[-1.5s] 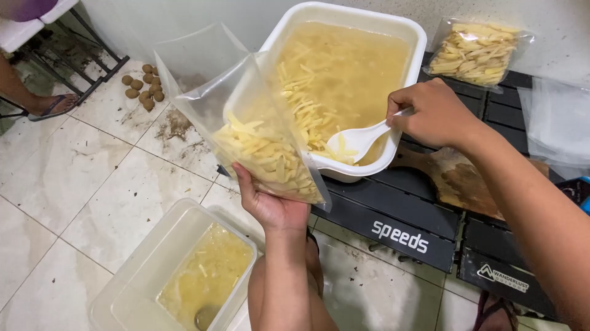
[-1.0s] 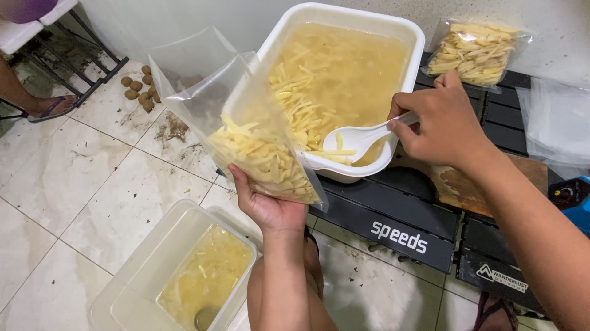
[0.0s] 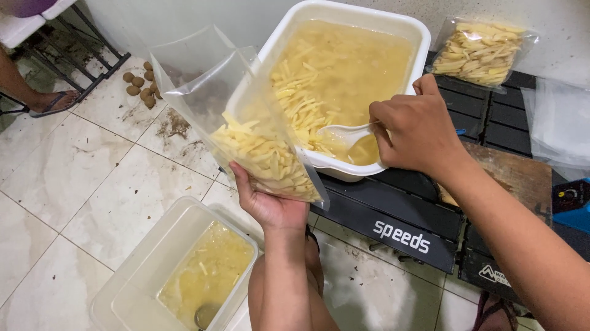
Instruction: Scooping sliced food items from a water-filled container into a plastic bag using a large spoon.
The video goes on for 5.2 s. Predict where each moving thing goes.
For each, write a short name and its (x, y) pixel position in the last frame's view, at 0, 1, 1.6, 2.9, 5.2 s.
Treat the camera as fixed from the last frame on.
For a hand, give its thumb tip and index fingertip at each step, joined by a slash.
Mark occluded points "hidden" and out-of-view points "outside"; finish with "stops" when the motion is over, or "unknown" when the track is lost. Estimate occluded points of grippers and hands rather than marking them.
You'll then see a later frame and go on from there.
clear plastic bag of potato strips: (243, 124) (246, 126) (247, 126) (265, 120) (522, 241)
large white plastic spoon: (361, 132) (374, 124) (381, 141) (414, 129) outside
left hand: (235, 164)/(242, 140) (235, 163)/(247, 137) (237, 163)/(249, 137) (246, 152)/(264, 129) (473, 251)/(471, 223)
right hand: (383, 120)/(386, 128) (400, 114)/(401, 123) (409, 130)/(412, 131) (442, 123)/(443, 127) outside

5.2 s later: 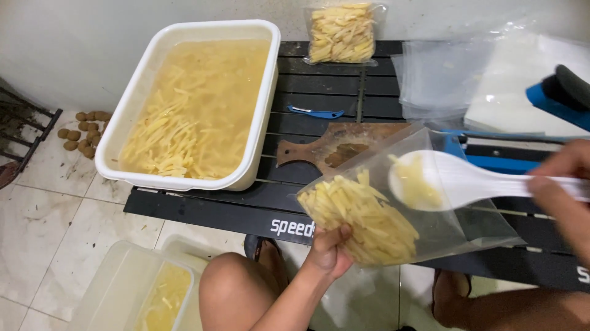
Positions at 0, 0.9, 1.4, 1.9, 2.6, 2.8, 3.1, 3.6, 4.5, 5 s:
clear plastic bag of potato strips: (392, 204) (419, 206) (424, 206) (411, 197) (404, 190) (406, 182) (418, 170) (438, 162) (423, 162) (399, 166)
large white plastic spoon: (479, 184) (488, 174) (490, 182) (482, 171) (465, 181) (469, 163) (487, 148) (515, 130) (494, 134) (484, 137)
left hand: (350, 227)/(353, 198) (361, 213)/(387, 190) (366, 215)/(391, 190) (346, 209)/(386, 184) (352, 205)/(387, 186) (353, 201)/(387, 178) (362, 227)/(387, 177) (380, 241)/(386, 170) (349, 235)/(372, 173) (365, 212)/(360, 171)
right hand: (523, 171)/(529, 180) (537, 166)/(543, 149) (545, 157)/(526, 161) (548, 159)/(524, 159) (531, 176)/(504, 172) (551, 164)/(529, 161) (553, 117)/(560, 145) outside/(570, 114) unknown

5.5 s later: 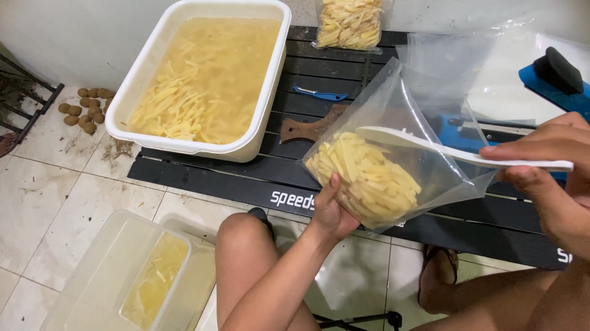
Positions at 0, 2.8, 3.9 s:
clear plastic bag of potato strips: (392, 156) (321, 162) (74, 158)
large white plastic spoon: (456, 154) (465, 81) (203, 115)
left hand: (336, 173)/(369, 155) (251, 189)/(302, 157) (46, 210)/(91, 165)
right hand: (513, 164)/(489, 152) (515, 127)/(509, 111) (222, 105)/(221, 105)

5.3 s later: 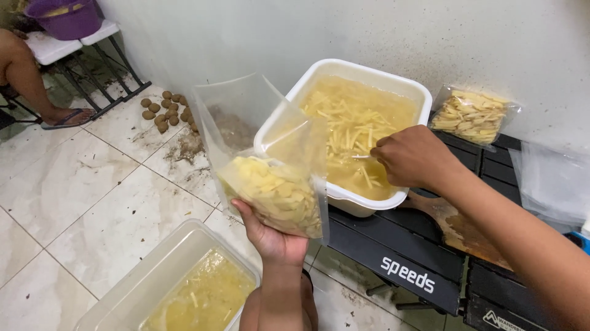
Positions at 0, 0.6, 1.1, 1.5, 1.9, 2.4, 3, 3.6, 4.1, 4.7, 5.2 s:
large white plastic spoon: (367, 157) (379, 128) (365, 156) (380, 146) (372, 166) (384, 161) (358, 165) (378, 160) (381, 158) (378, 156) (374, 168)
right hand: (393, 162)/(390, 163) (397, 136)/(407, 143) (382, 153)/(370, 155) (408, 143)/(407, 152) (395, 165)/(396, 170) (405, 156)/(401, 165) (373, 163)/(372, 164) (393, 152)/(389, 163) (396, 150)/(402, 155) (393, 152)/(390, 161) (389, 171)/(388, 165)

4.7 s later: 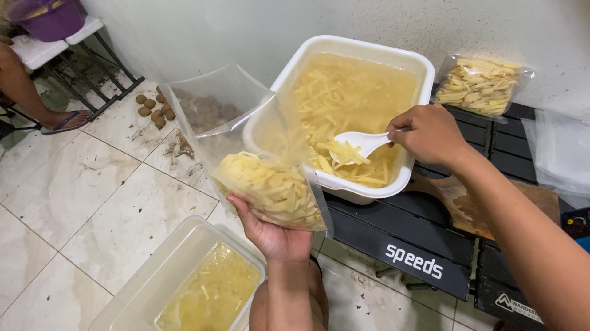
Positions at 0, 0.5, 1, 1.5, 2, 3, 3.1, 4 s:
clear plastic bag of potato strips: (253, 153) (252, 151) (252, 151) (251, 152) (252, 154) (253, 153) (254, 152) (272, 150)
large white plastic spoon: (377, 141) (373, 154) (366, 165) (370, 158) (394, 140) (353, 155) (353, 156) (359, 168)
left hand: (229, 195)/(248, 163) (227, 193)/(248, 160) (227, 192)/(248, 160) (226, 195)/(247, 162) (231, 199)/(249, 160) (230, 194)/(251, 162) (229, 193)/(251, 160) (244, 189)/(265, 158)
right hand: (392, 135)/(390, 145) (389, 156)/(388, 150) (387, 169)/(383, 166) (389, 154)/(389, 167) (414, 133)/(409, 143) (369, 147)/(370, 152) (370, 149)/(377, 155) (378, 170)/(383, 174)

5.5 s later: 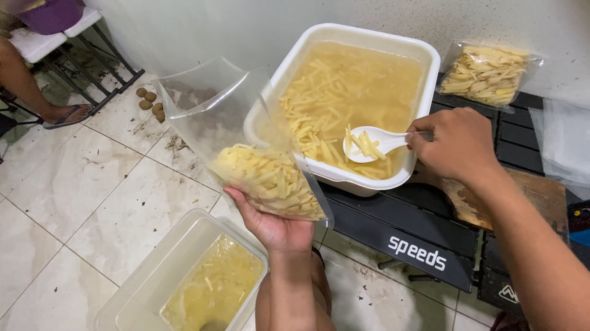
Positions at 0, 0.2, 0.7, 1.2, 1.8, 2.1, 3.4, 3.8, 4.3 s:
clear plastic bag of potato strips: (247, 147) (250, 148) (256, 146) (255, 145) (257, 146) (259, 145) (281, 139) (347, 142) (445, 169)
large white plastic spoon: (394, 140) (401, 132) (370, 147) (381, 150) (384, 141) (396, 135) (420, 150) (509, 198) (542, 234)
left hand: (228, 190)/(248, 153) (230, 190)/(249, 153) (236, 188)/(256, 151) (231, 183)/(251, 152) (232, 181)/(252, 151) (237, 186)/(256, 150) (255, 176)/(274, 146) (327, 188)/(337, 150) (406, 198)/(416, 172)
right hand: (415, 134)/(409, 136) (415, 118)/(418, 122) (383, 132)/(398, 145) (395, 144)/(409, 147) (401, 134)/(396, 143) (416, 127)/(409, 138) (446, 146)/(436, 157) (539, 200)/(532, 208) (558, 261)/(554, 241)

